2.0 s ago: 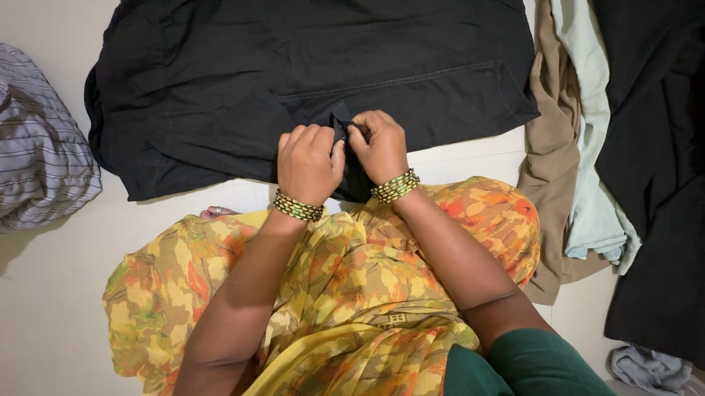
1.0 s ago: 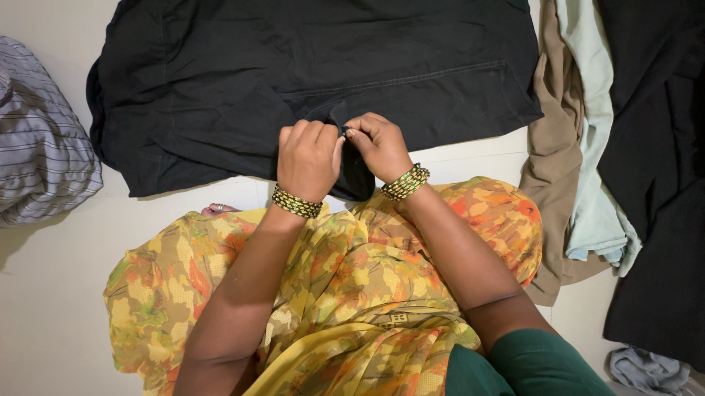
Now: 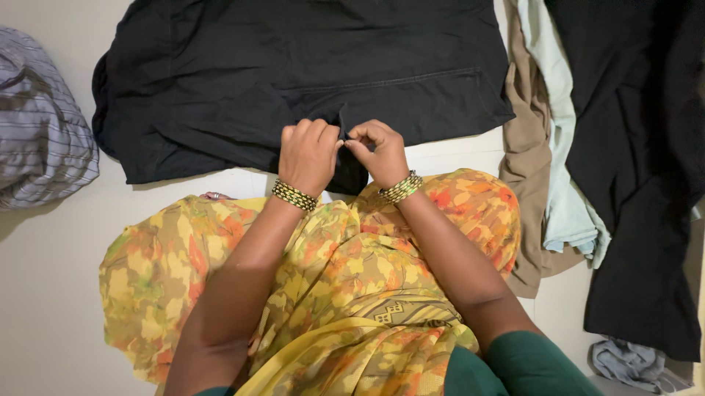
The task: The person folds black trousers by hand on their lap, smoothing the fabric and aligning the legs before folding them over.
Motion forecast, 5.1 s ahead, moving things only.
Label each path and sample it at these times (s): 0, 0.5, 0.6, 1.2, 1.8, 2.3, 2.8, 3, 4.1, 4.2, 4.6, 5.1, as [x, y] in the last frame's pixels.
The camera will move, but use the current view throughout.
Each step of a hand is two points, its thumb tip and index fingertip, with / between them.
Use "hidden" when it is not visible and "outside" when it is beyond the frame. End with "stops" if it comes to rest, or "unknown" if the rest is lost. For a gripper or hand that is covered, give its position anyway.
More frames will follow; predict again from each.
black long-sleeved shirt: [306, 72] [302, 78] [300, 83] [294, 92] [290, 84] [290, 81] stops
left hand: [341, 142]/[335, 136] [345, 158]/[342, 162] [347, 159]/[342, 172] [345, 162]/[351, 163] [337, 153]/[341, 157] [335, 151]/[338, 155] [331, 155]/[333, 152] [334, 154]/[326, 143] [338, 160]/[335, 155] [337, 158]/[333, 153] [338, 161]/[333, 157] [344, 165]/[337, 153]
right hand: [349, 142]/[353, 137] [355, 171]/[352, 167] [354, 177]/[352, 173] [347, 183]/[343, 182] [339, 177]/[337, 176] [339, 176]/[337, 173] [344, 165]/[344, 162] [345, 166]/[347, 162] [348, 166]/[349, 162] [349, 162]/[350, 158] [353, 155]/[355, 158] [354, 154]/[357, 154]

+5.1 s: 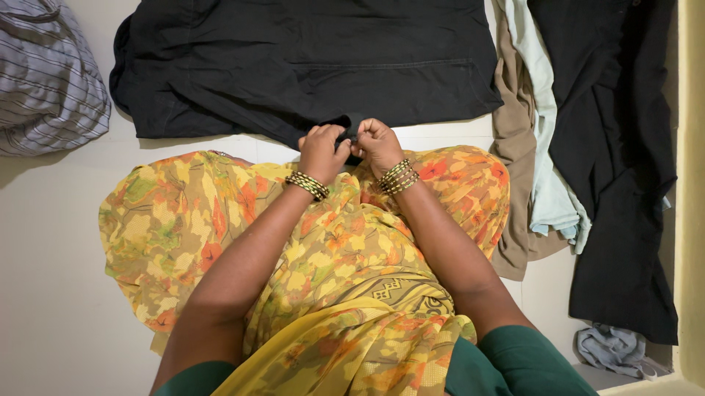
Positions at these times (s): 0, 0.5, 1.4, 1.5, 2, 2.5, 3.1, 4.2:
black long-sleeved shirt: [306, 57] [307, 57] [312, 58] [311, 59] [312, 61] [310, 60] [312, 65] [301, 72]
left hand: [346, 140]/[340, 129] [340, 132]/[330, 123] [341, 139]/[336, 128] [343, 140]/[337, 128] [344, 142]/[340, 129] [345, 137]/[350, 133] [345, 131]/[331, 107] [325, 101]/[317, 90]
right hand: [355, 131]/[358, 131] [348, 135]/[350, 128] [349, 137]/[350, 136] [352, 136]/[352, 136] [353, 135]/[355, 140] [355, 149]/[352, 121] [502, 101]/[517, 87] [533, 129]/[566, 85]

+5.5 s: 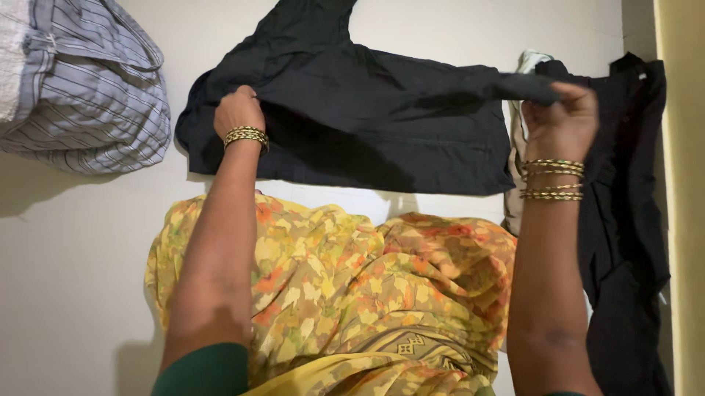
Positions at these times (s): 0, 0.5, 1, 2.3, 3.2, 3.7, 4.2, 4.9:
left hand: [251, 97]/[251, 95] [241, 123]/[233, 123] [249, 113]/[238, 105] [312, 108]/[320, 95] [328, 145]/[322, 114] [335, 132]/[323, 136] [264, 113]/[252, 116] [336, 136]/[340, 141]
right hand: [543, 88]/[558, 85] [492, 161]/[491, 156] [454, 154]/[474, 148] [442, 167]/[453, 145] [373, 159]/[371, 141] [362, 149]/[360, 138] [385, 136]/[384, 129] [350, 157]/[344, 144]

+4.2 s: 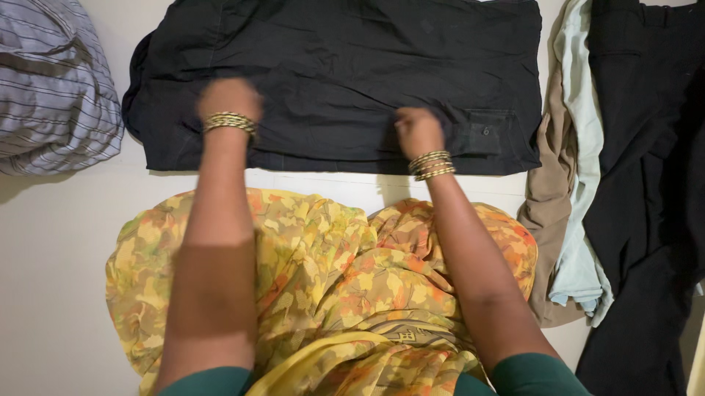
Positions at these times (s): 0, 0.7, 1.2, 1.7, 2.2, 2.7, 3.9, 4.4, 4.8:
black long-sleeved shirt: [336, 81] [337, 79] [344, 76] [344, 76] [347, 73] [343, 72] [382, 67] [371, 67] [370, 99]
left hand: [256, 99]/[242, 102] [343, 123]/[347, 127] [307, 93]/[311, 97] [258, 89]/[242, 84] [262, 94]/[241, 81] [278, 101]/[243, 79] unknown
right hand: [401, 122]/[400, 112] [358, 147]/[351, 132] [377, 129]/[376, 112] [414, 120]/[418, 103] [411, 121]/[416, 105] [398, 120]/[402, 97] [405, 125]/[413, 96] [402, 128]/[410, 101] [401, 134]/[411, 108]

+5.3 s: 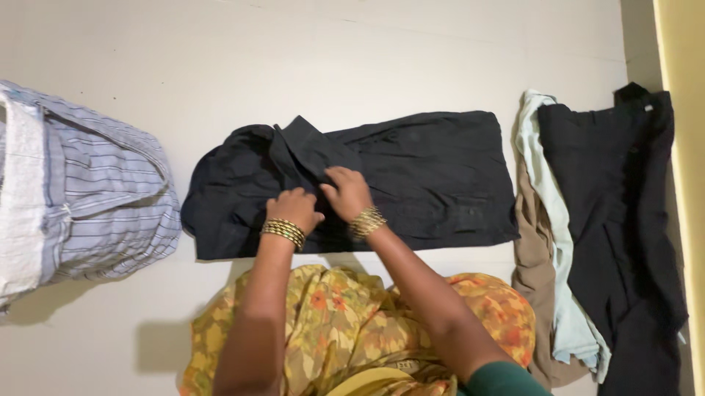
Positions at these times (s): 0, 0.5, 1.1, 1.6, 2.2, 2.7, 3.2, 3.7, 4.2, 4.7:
black long-sleeved shirt: [350, 185] [340, 174] [347, 179] [349, 177] [347, 184] [346, 203] [340, 204] [339, 210] [351, 213] [331, 208]
left hand: [321, 219]/[311, 204] [327, 211]/[315, 204] [323, 217]/[325, 198] [230, 184]/[211, 169] [155, 239]/[150, 244] [223, 207]/[219, 195] [252, 151]/[233, 149] [217, 209]/[219, 212] [230, 130]/[220, 170] [214, 114]/[224, 139]
right hand: [324, 186]/[328, 170] [359, 42]/[358, 46] [333, 275]/[327, 255] [462, 128]/[468, 114] [479, 140]/[477, 136] [472, 197]/[471, 195] [471, 195]/[471, 190] [476, 198]/[470, 194] [496, 157]/[511, 162] [477, 154]/[494, 153]

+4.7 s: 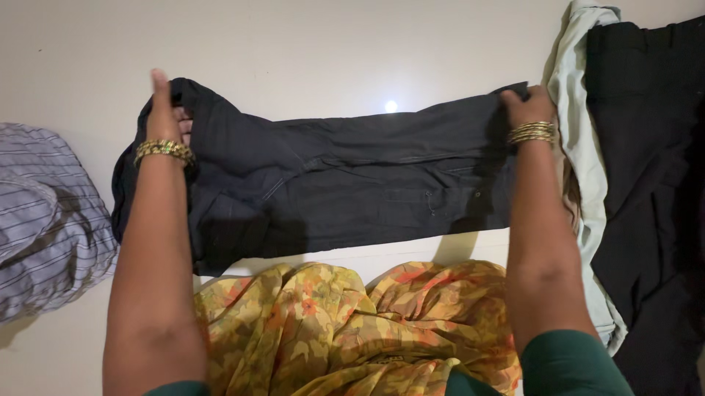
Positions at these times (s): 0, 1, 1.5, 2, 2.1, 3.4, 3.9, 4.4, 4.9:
black long-sleeved shirt: [325, 178] [329, 161] [329, 168] [329, 170] [337, 172] [339, 170] [348, 169] [347, 170] [341, 172]
left hand: [164, 78]/[188, 106] [207, 160]/[188, 173] [221, 156]/[211, 144] [104, 118]/[88, 108] [146, 114]/[135, 117] [224, 147]/[188, 110] [262, 146]/[237, 112] [258, 153]/[230, 123] [254, 152]/[225, 123]
right hand: [505, 95]/[528, 92] [478, 126]/[476, 126] [486, 155]/[477, 140] [442, 144]/[463, 118] [445, 145]/[466, 120] [445, 143]/[463, 117] [424, 141]/[437, 111] [509, 99]/[505, 93] [509, 114]/[514, 94]

